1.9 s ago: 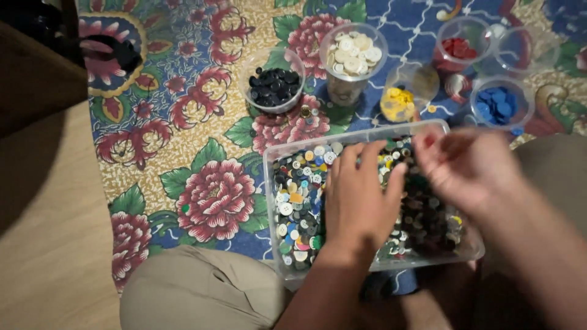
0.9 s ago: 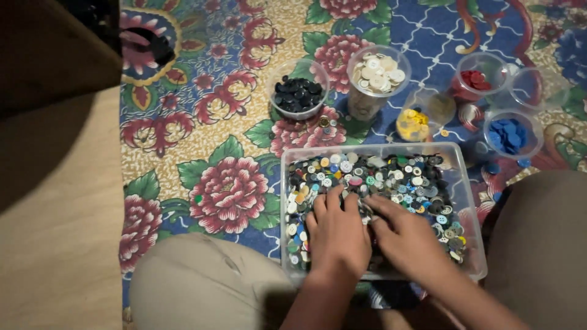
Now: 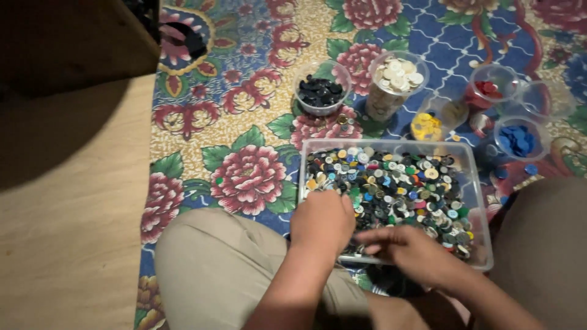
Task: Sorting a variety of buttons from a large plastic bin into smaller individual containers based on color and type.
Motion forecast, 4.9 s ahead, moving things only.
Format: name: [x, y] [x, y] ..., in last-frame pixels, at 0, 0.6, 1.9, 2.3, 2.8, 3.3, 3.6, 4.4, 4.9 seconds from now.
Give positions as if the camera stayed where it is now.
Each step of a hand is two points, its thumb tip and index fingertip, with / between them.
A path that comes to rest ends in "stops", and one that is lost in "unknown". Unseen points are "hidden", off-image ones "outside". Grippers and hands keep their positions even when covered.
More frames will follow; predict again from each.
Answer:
left hand: [344, 199]/[332, 214] [366, 238]/[379, 199] [357, 252]/[387, 234] [358, 241]/[367, 250] [338, 227]/[359, 215] [331, 233]/[349, 218] [343, 223]/[349, 204] [349, 229]/[355, 221] [350, 231]/[357, 223]
right hand: [386, 255]/[358, 243] [402, 257]/[368, 237] [415, 233]/[384, 216] [418, 251]/[377, 240] [453, 218]/[437, 180] [442, 201]/[426, 160] [408, 230]/[383, 193] [400, 203]/[399, 182] [433, 178]/[423, 180]

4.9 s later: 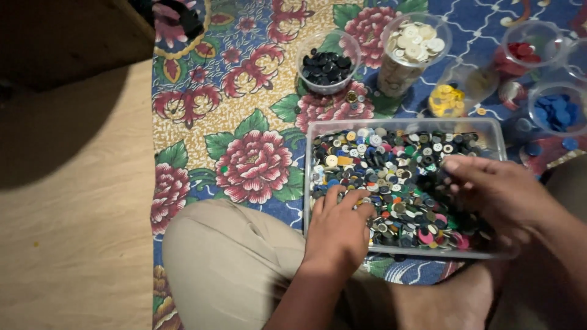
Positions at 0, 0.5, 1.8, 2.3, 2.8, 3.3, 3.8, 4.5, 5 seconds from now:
left hand: [360, 226]/[369, 217] [360, 230]/[370, 222] [390, 173]/[395, 165] [414, 217]/[426, 196] [450, 228]/[455, 229] [412, 220]/[424, 212] [423, 217]/[421, 218] [397, 202]/[404, 201] [439, 209]/[445, 200]
right hand: [456, 165]/[444, 166] [497, 170]/[468, 152] [527, 125]/[517, 114] [445, 202]/[440, 201] [467, 250]/[466, 244] [496, 217]/[463, 224] [531, 184]/[512, 182] [467, 199]/[468, 211] [483, 187]/[451, 188]

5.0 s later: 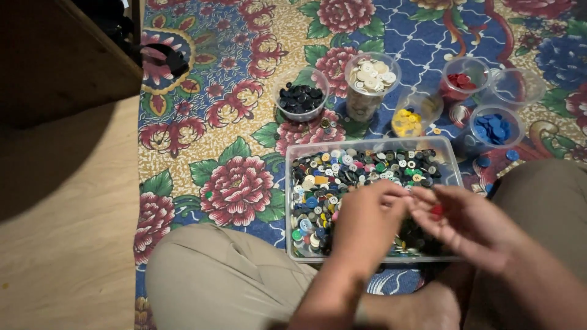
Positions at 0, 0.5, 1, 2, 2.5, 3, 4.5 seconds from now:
red button: [437, 211] [454, 125] hidden hidden hidden hidden hidden
left hand: [403, 205]/[407, 198] [380, 195]/[376, 179] [374, 201]/[374, 190] [367, 181]/[329, 158] [373, 174]/[368, 162] [421, 184]/[385, 173] [312, 238]/[314, 235]
right hand: [440, 189]/[415, 192] [478, 107]/[459, 109] [457, 132]/[446, 123] [416, 209]/[401, 185] [424, 208]/[402, 192] [387, 252]/[376, 246] [363, 224]/[332, 213]

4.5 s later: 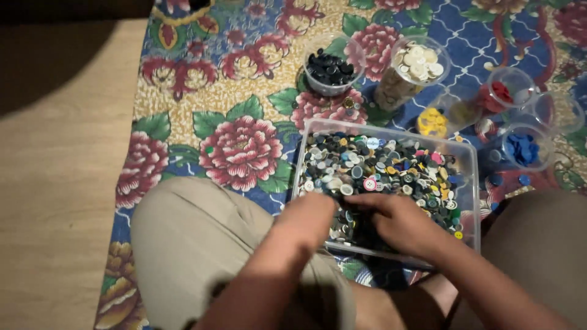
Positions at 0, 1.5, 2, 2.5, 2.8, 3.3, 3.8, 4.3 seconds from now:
left hand: [319, 224]/[319, 221] [331, 211]/[337, 208] [339, 211]/[345, 208] [338, 212]/[328, 204] [334, 212]/[325, 212] [338, 209]/[338, 205] [352, 210]/[354, 211] [350, 202]/[353, 191]
right hand: [379, 221]/[347, 203] [407, 244]/[380, 226] [397, 235]/[381, 222] [371, 203]/[362, 191] [353, 200]/[352, 191] [402, 200]/[388, 196] [453, 202]/[429, 188] [449, 210]/[438, 175]

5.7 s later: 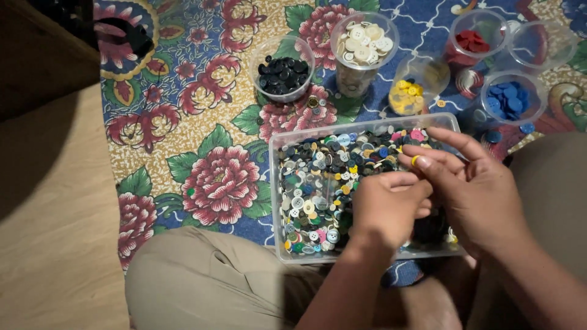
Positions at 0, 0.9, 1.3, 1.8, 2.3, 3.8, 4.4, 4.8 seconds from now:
left hand: [426, 186]/[428, 189] [433, 141]/[437, 138] [417, 90]/[403, 91] [384, 155]/[372, 147] [367, 228]/[357, 208] [325, 243]/[318, 220] [348, 196]/[349, 174] [350, 201]/[354, 180]
right hand: [427, 163]/[429, 132] [464, 149]/[468, 118] [473, 138]/[467, 129] [500, 64]/[513, 48] [371, 212]/[355, 191] [407, 184]/[401, 159] [420, 199]/[418, 180] [380, 164]/[385, 152]

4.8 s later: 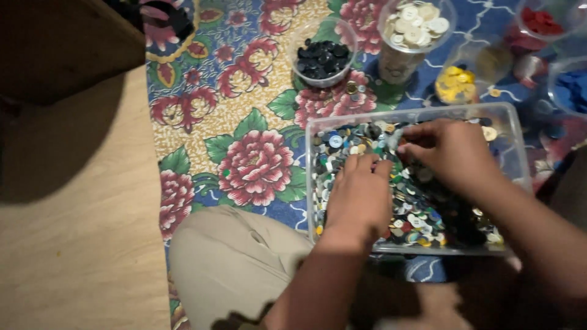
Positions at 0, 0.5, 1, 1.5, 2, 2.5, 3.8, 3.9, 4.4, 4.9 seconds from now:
left hand: [381, 187]/[386, 165] [383, 180]/[386, 164] [427, 194]/[423, 174] [421, 181]/[423, 180] [450, 98]/[453, 102] [440, 109]/[431, 103] [433, 234]/[436, 230] [431, 239]/[432, 234] [392, 205]/[398, 195] [439, 147]/[448, 134]
right hand: [416, 150]/[422, 137] [425, 148]/[432, 145] [495, 171]/[480, 169] [490, 172]/[482, 160] [490, 158]/[473, 152] [499, 126]/[487, 116] [470, 219]/[462, 182] [462, 219]/[456, 185] [474, 153]/[467, 136] [443, 233]/[405, 195]

